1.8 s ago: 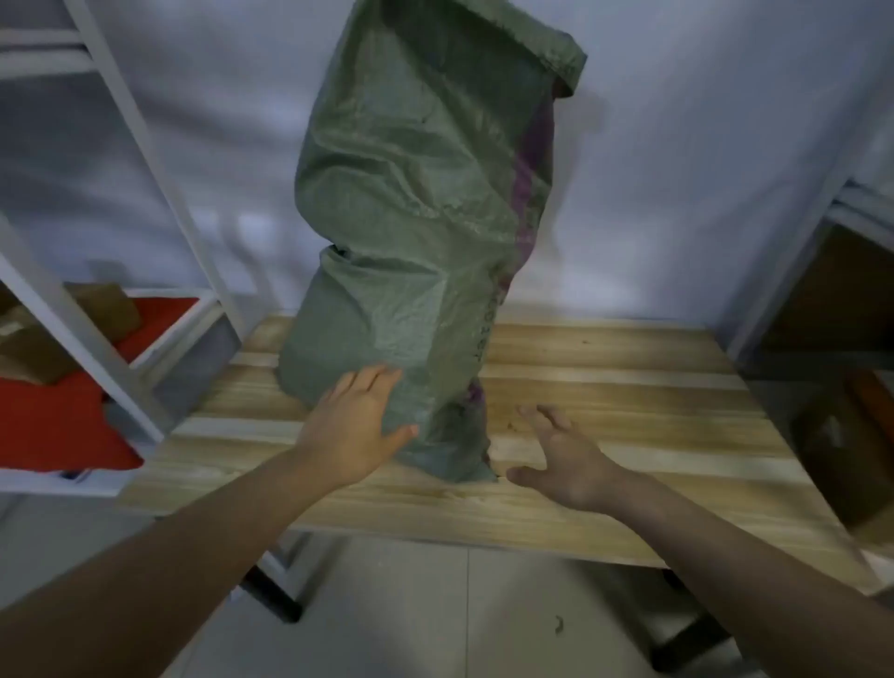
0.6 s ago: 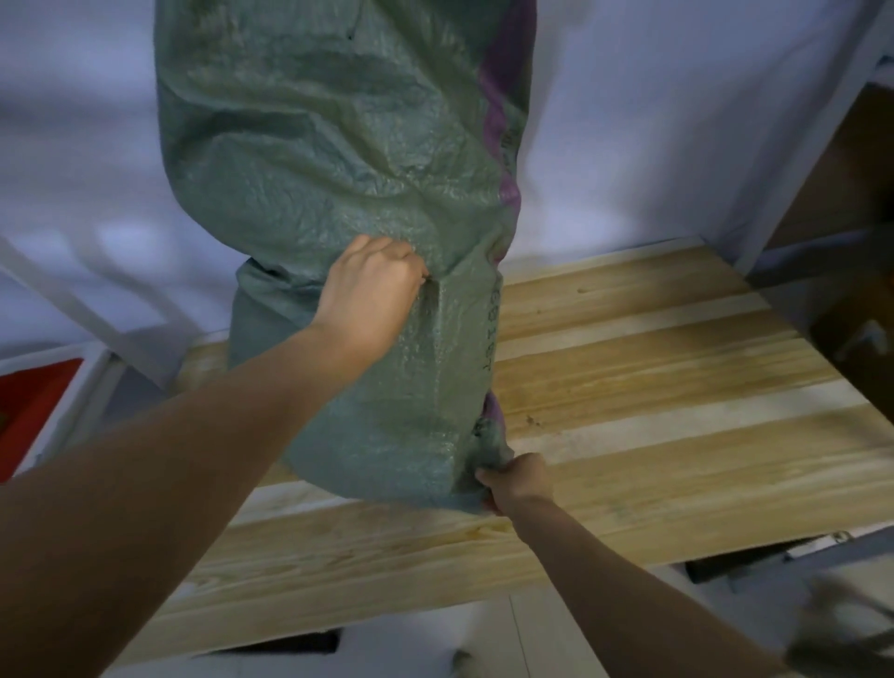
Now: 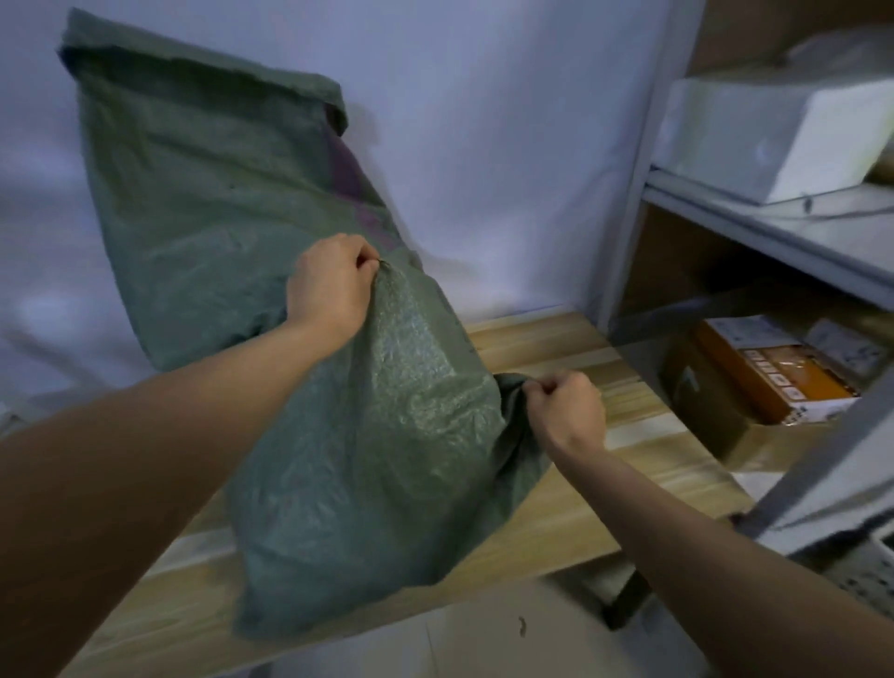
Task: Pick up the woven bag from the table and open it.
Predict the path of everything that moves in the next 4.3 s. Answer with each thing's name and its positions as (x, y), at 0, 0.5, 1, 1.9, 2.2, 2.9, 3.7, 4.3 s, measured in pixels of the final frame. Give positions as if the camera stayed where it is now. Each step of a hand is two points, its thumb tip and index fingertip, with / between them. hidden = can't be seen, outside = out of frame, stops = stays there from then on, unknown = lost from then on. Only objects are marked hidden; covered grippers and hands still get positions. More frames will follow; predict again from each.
green woven bag: (328, 350) (457, 460) (445, 517) (473, 530) (489, 583) (435, 407) (504, 385) (339, 274)
left hand: (368, 255)/(371, 258) (456, 294)/(420, 258) (418, 312)/(415, 325) (488, 296)/(456, 159) (461, 260)/(447, 272) (394, 191)/(351, 128) (406, 201)/(399, 216) (267, 63)/(275, 77)
right hand: (529, 378)/(525, 394) (529, 267)/(528, 288) (516, 312)/(551, 270) (484, 295)/(485, 315) (505, 431)/(505, 382) (489, 207)/(483, 218) (506, 327)/(542, 326) (456, 107)/(452, 115)

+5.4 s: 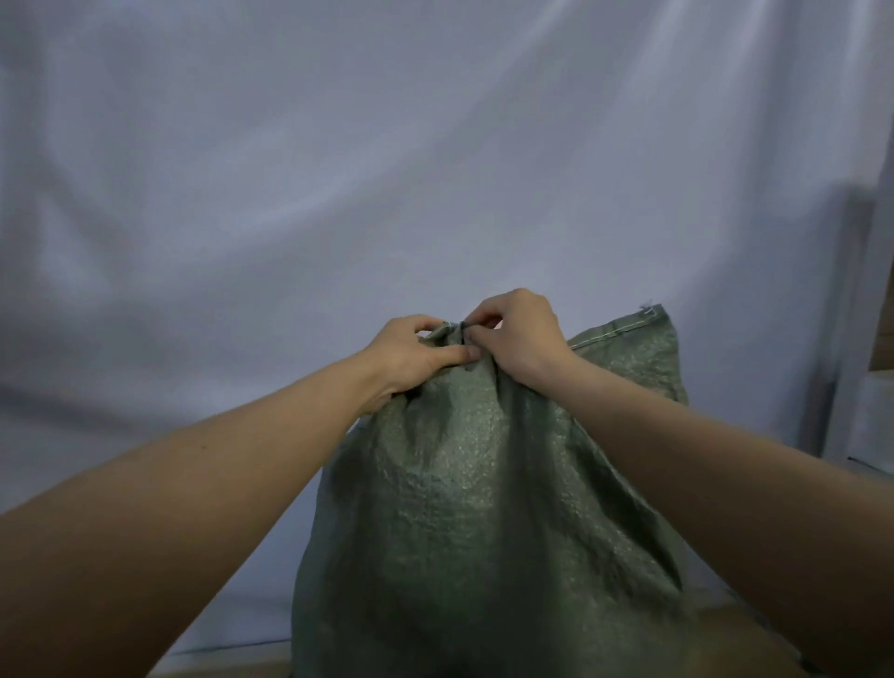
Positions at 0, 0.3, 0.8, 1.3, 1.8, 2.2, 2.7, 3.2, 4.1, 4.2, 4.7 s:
green woven bag: (482, 510) (503, 513) (533, 427) (526, 466) (509, 489) (510, 507) (526, 513) (430, 414) (431, 453) (436, 451) (422, 496)
left hand: (483, 348)/(461, 334) (459, 340)/(453, 331) (500, 250)/(496, 246) (431, 303)/(425, 302) (443, 359)/(409, 355) (433, 424)/(412, 405) (431, 389)/(430, 391) (333, 258)/(345, 262) (364, 314)/(361, 317) (397, 306)/(376, 310) (369, 438)/(363, 337)
right hand: (472, 330)/(464, 329) (545, 372)/(591, 342) (655, 278)/(649, 285) (554, 337)/(564, 327) (543, 368)/(555, 368) (532, 370)/(555, 387) (576, 386)/(597, 392) (501, 256)/(507, 261) (523, 334)/(524, 345) (539, 331)/(535, 323) (409, 447)/(424, 389)

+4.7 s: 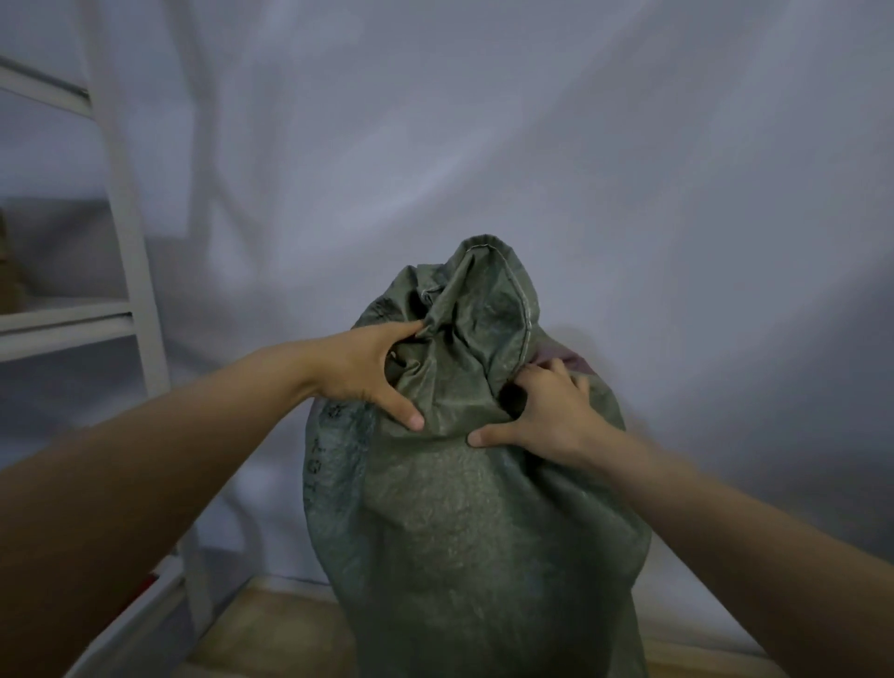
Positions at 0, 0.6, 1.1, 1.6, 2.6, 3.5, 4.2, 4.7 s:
green woven bag: (475, 482) (464, 481) (476, 430) (493, 419) (481, 445) (525, 499) (528, 498) (528, 472)
left hand: (425, 419)/(434, 325) (391, 355)/(356, 359) (440, 306)/(433, 306) (468, 306)/(457, 299) (469, 323)/(450, 308) (469, 360)/(455, 360) (480, 366)/(483, 314) (450, 326)/(444, 325)
right hand: (465, 433)/(490, 380) (477, 374)/(490, 375) (534, 298)/(530, 303) (567, 301)/(564, 307) (490, 312)/(497, 326) (585, 397)/(659, 441) (622, 444)/(642, 449) (640, 395)/(647, 391)

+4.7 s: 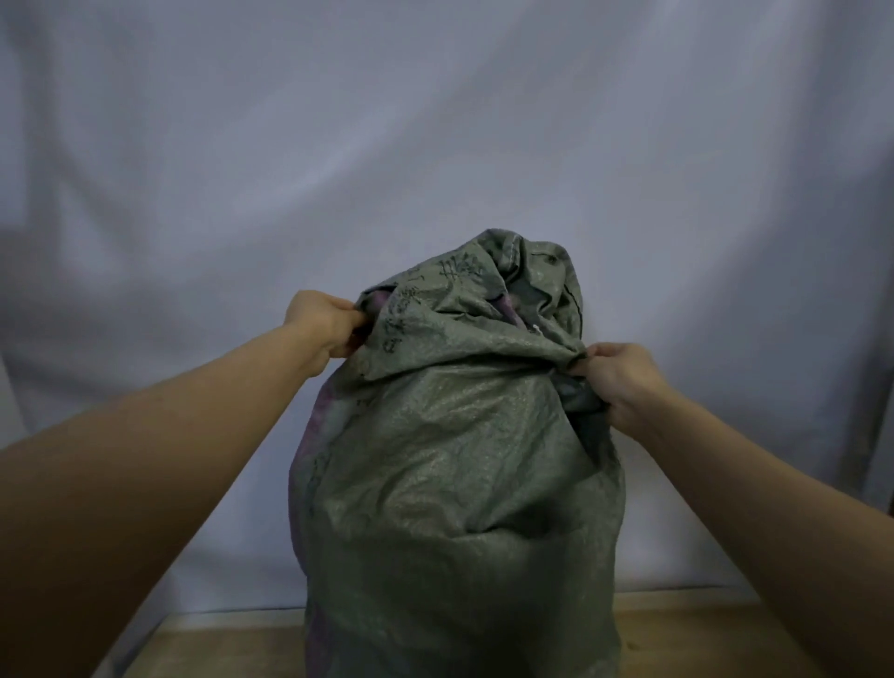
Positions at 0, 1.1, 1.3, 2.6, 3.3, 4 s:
green woven bag: (461, 461) (466, 412) (487, 429) (523, 522) (461, 557) (456, 565)
left hand: (369, 318)/(363, 318) (358, 292)/(369, 297) (396, 288)/(396, 281) (425, 502)/(411, 376) (376, 567)/(458, 398) (381, 479)/(428, 373)
right hand: (561, 373)/(568, 369) (564, 320)/(551, 305) (567, 341)/(562, 328) (639, 377)/(612, 354) (586, 402)/(557, 371) (543, 411)/(524, 394)

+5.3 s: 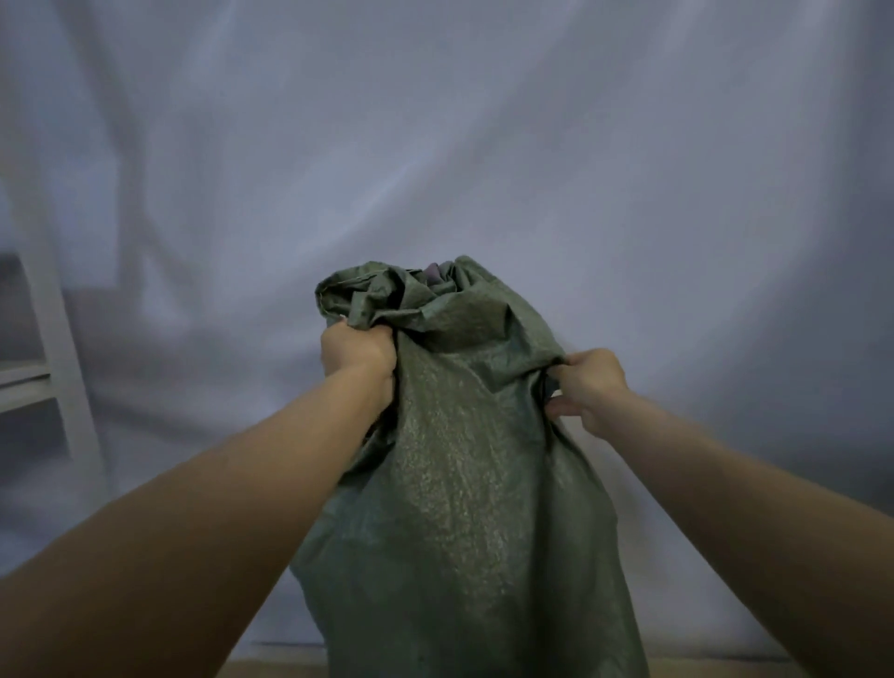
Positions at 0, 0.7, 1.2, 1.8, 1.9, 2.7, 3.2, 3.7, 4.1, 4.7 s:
green woven bag: (468, 482) (462, 410) (471, 462) (443, 389) (440, 401) (366, 393) (327, 397) (316, 458) (337, 419) (352, 466)
left hand: (386, 326)/(380, 322) (390, 231)/(387, 232) (391, 334)/(381, 339) (352, 225)/(357, 228) (349, 256)/(345, 259) (265, 257)/(264, 263) (208, 251)/(214, 248) (208, 329)/(221, 322) (239, 298)/(254, 293) (365, 365)/(360, 329)
right hand: (552, 376)/(544, 385) (549, 285)/(545, 278) (551, 354)/(544, 360) (514, 252)/(495, 244) (515, 280)/(497, 282) (398, 255)/(373, 245) (365, 255)/(342, 244) (376, 336)/(353, 333) (416, 316)/(398, 315) (337, 307)/(359, 309)

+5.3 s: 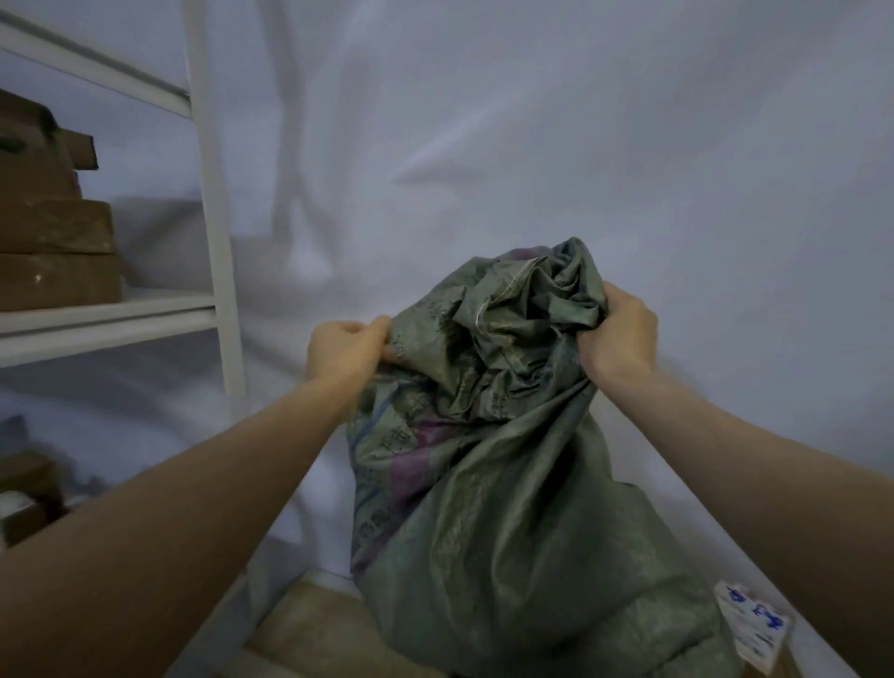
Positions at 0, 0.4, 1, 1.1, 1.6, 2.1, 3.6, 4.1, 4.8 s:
green woven bag: (510, 475) (516, 472) (527, 408) (532, 428) (525, 428) (517, 475) (516, 424) (511, 408) (440, 399)
left hand: (389, 328)/(395, 346) (407, 397)/(369, 432) (469, 269)/(464, 271) (461, 320)/(452, 325) (461, 309)/(453, 314) (475, 334)/(467, 332) (457, 294)/(457, 293) (429, 273)/(426, 272) (364, 254)/(360, 250)
right hand: (592, 326)/(574, 305) (608, 344)/(584, 328) (630, 280)/(600, 240) (624, 309)/(590, 274) (637, 313)/(597, 279) (571, 426)/(571, 339) (579, 324)/(572, 305) (572, 295)/(560, 272) (501, 280)/(491, 259)

